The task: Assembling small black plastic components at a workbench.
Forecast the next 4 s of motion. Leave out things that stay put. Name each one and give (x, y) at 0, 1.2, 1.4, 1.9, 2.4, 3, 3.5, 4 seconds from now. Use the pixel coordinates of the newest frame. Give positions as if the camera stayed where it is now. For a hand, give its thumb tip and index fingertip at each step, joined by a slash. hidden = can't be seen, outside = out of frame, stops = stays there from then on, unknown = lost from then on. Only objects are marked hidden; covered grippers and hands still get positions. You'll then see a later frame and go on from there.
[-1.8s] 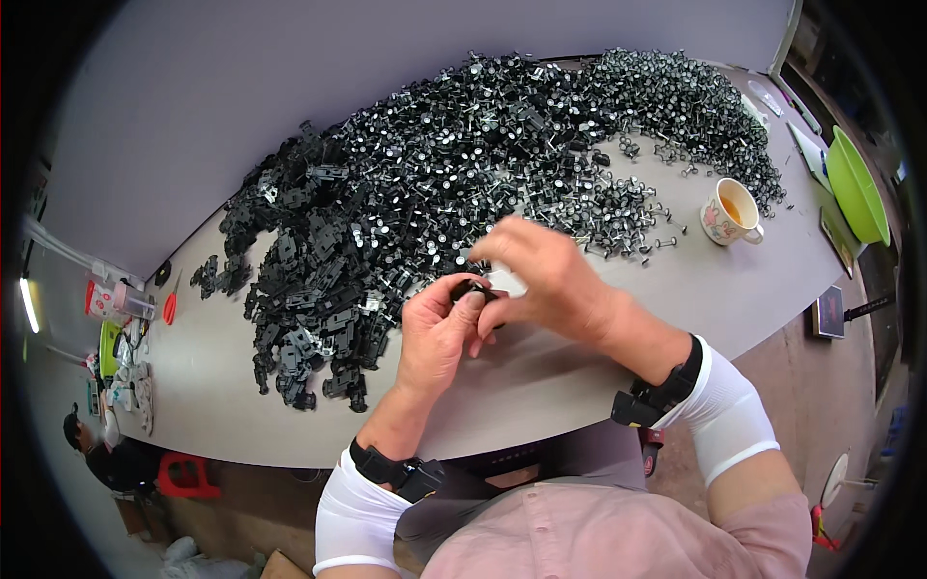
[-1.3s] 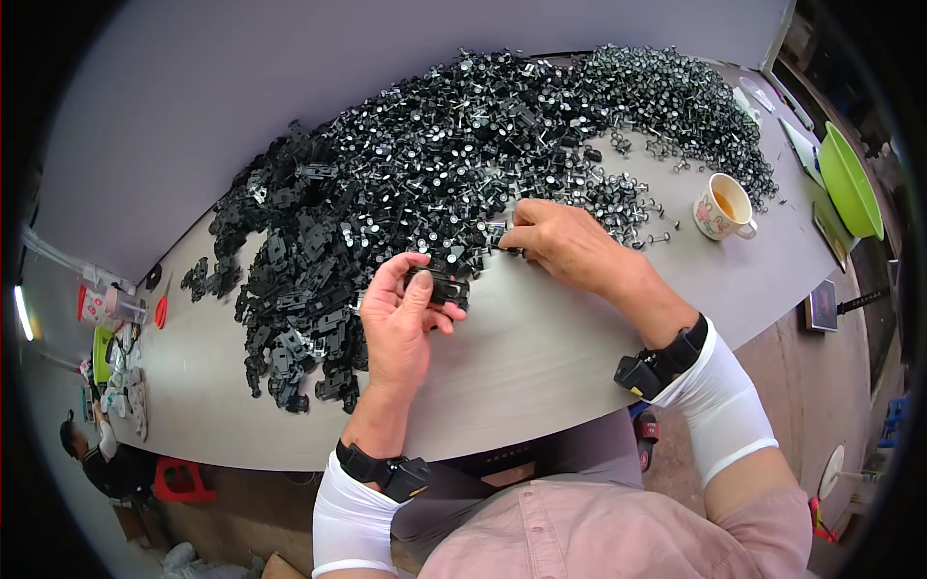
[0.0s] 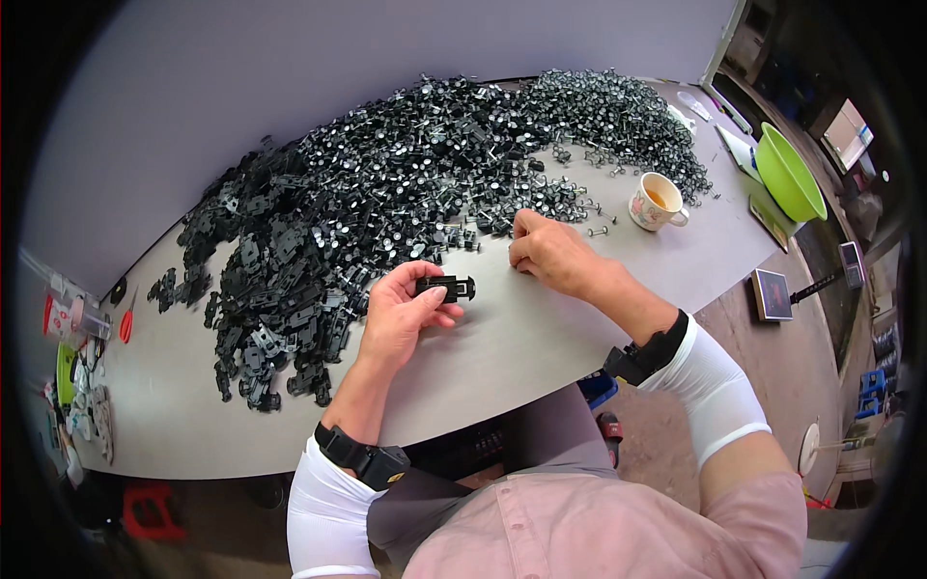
black toy car chassis: (443, 288) (451, 369) (446, 419) stops
black toy car chassis: hidden hidden hidden hidden hidden (357, 355) (368, 302) (415, 282)
left hand: (443, 288)/(442, 272) (391, 271)/(388, 255) (399, 299)/(403, 281) (360, 294)/(358, 282) (334, 336)/(316, 320) (372, 362)/(344, 345) (369, 316)/(364, 278) (422, 298)/(405, 249)
right hand: (523, 266)/(518, 256) (483, 373)/(461, 356) (468, 394)/(447, 375) (443, 283)/(430, 268) (443, 268)/(434, 257) (445, 266)/(436, 255) (438, 267)/(431, 256) (438, 279)/(435, 267)

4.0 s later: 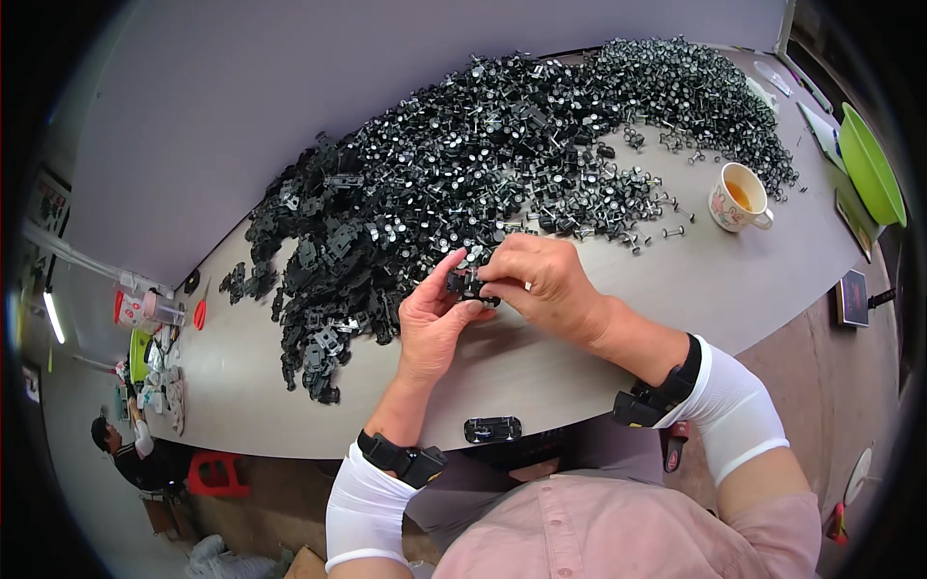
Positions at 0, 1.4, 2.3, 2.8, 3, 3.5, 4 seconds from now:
black toy car chassis: (469, 288) (473, 291) (491, 293) (479, 289) (479, 291) (480, 292) (492, 385)
metal axle with wheels: hidden hidden (606, 238) (498, 285) (500, 288) (500, 290) hidden
left hand: (478, 302)/(461, 251) (481, 293)/(487, 276) (482, 288)/(476, 276) (476, 280)/(465, 280) (477, 284)/(467, 282) (473, 283)/(469, 281) (440, 302)/(440, 294)
right hand: (492, 287)/(487, 275) (483, 299)/(481, 281) (612, 249)/(616, 240) (518, 293)/(495, 269) (519, 295)/(496, 272) (512, 299)/(496, 271) (525, 396)/(494, 375)

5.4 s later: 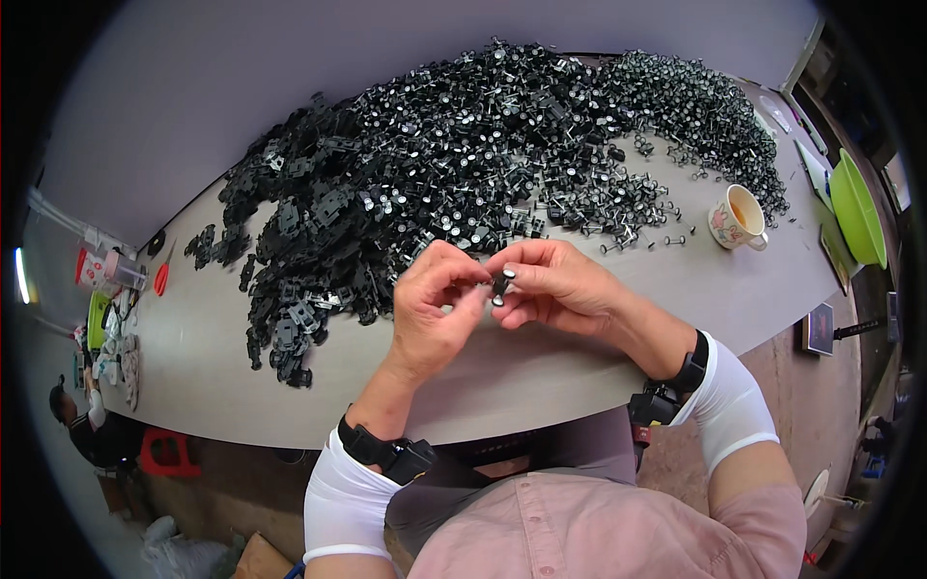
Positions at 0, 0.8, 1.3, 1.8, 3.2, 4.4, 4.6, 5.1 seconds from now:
black toy car chassis: hidden (466, 292) (458, 255) (485, 269) (477, 271) (483, 276) (484, 278) (494, 402)
small wheeled motor unit: (501, 287) (509, 277) (496, 267) (494, 261) hidden hidden hidden hidden
metal axle with wheels: hidden hidden hidden hidden (605, 242) (506, 271) (504, 275) hidden
left hand: (476, 283)/(478, 276) (459, 306)/(457, 279) (472, 272)/(464, 235) (496, 291)/(485, 239) (469, 259)/(477, 257) (477, 269)/(467, 269) (479, 271)/(470, 271) (441, 289)/(442, 272)
right hand: (509, 266)/(490, 272) (522, 279)/(508, 265) (508, 268)/(495, 257) (513, 269)/(510, 258) (620, 242)/(610, 241) (519, 287)/(501, 246) (510, 290)/(498, 251) (530, 412)/(500, 397)

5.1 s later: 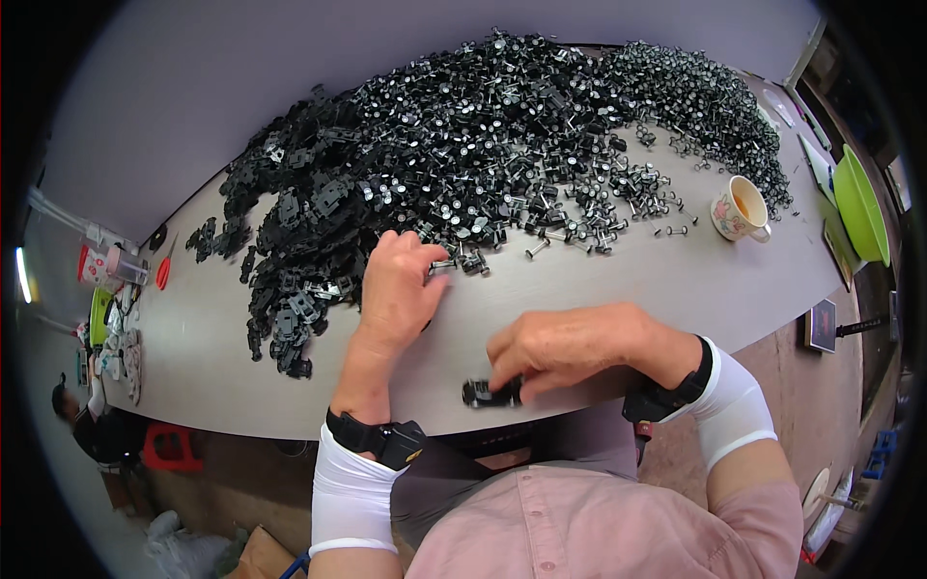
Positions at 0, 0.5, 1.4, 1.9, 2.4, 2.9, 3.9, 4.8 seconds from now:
black toy car chassis: (492, 392) (504, 410) stops
black toy car chassis: hidden hidden (410, 311) (410, 311) (410, 311) (416, 298) (489, 237) (502, 249)
small wheeled motor unit: (440, 268) (476, 261) (505, 255) (505, 257) (506, 255) (502, 258) (516, 227) (500, 243)
left hand: (439, 279)/(441, 262) (467, 269)/(467, 254) (399, 284)/(387, 269) (377, 288)/(351, 254) (396, 243)/(392, 223) (409, 305)/(411, 278) (485, 249)/(482, 215) (501, 261)/(492, 214)
right hand: (529, 402)/(499, 387) (513, 260)/(508, 244) (517, 260)/(511, 247) (516, 261)/(514, 248) (518, 259)/(513, 247) (512, 263)/(507, 253) (521, 231)/(521, 220) (515, 247)/(514, 239)

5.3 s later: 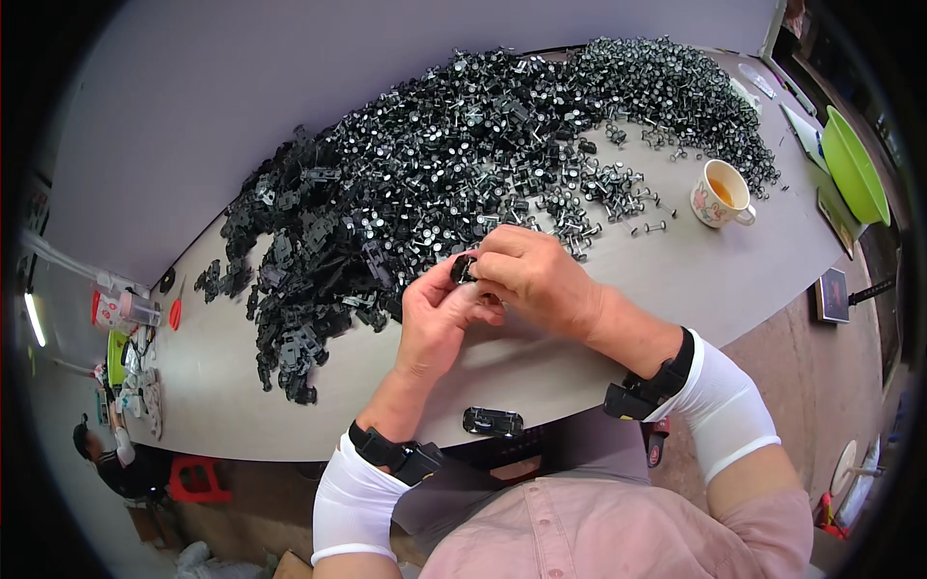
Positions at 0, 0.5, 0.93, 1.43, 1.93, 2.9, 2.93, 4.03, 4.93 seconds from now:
black toy car chassis: (468, 271) (444, 271) (450, 277) (457, 278) (475, 326) (479, 385) stops
black toy car chassis: hidden hidden hidden hidden hidden hidden hidden (436, 272) (426, 288)
small wheeled motor unit: hidden hidden hidden hidden hidden (431, 299) (434, 298) (438, 331) (438, 331)
left hand: (475, 277)/(484, 251) (439, 267)/(441, 255) (450, 268)/(436, 270) (451, 272)/(444, 269) (402, 289)/(401, 280) (404, 305)/(400, 301) (410, 305)/(405, 301) (433, 283)/(438, 247) (419, 279)/(424, 276)
right hand: (488, 286)/(493, 279) (511, 265)/(533, 255) (498, 281)/(495, 254) (490, 289)/(480, 259) (507, 337)/(495, 308) (476, 302)/(465, 290) (475, 304)/(462, 290) (468, 291)/(465, 280) (486, 295)/(472, 272)

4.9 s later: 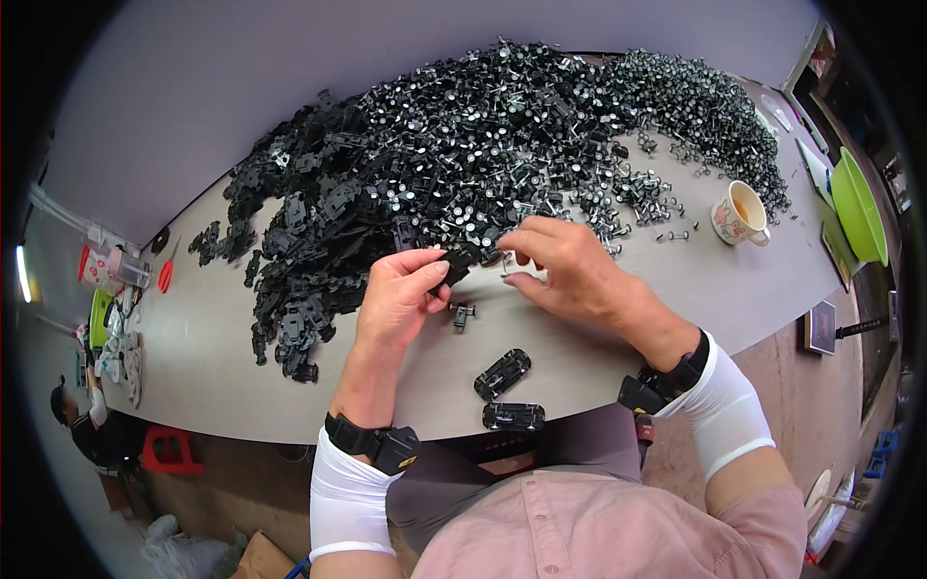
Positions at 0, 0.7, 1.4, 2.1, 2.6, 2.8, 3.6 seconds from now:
black toy car chassis: (452, 268) (474, 280) (468, 252) (407, 232) (417, 237) stops
small wheeled motor unit: (462, 316) (462, 316) (462, 316) (469, 307) (455, 309) (450, 309) (484, 297)
metal axle with wheels: (504, 263) (491, 277) hidden hidden hidden hidden hidden
left hand: (446, 258)/(450, 255) (465, 272)/(475, 269) (468, 255)/(468, 228) (390, 229)/(402, 204) (389, 227)/(416, 206) (392, 227)/(414, 205) (400, 238)/(412, 205)
right hand: (516, 281)/(504, 256) (511, 286)/(494, 260) (495, 268)/(492, 243) (478, 317)/(483, 294) (492, 294)/(487, 288) (499, 281)/(486, 274) (483, 284)/(473, 272)

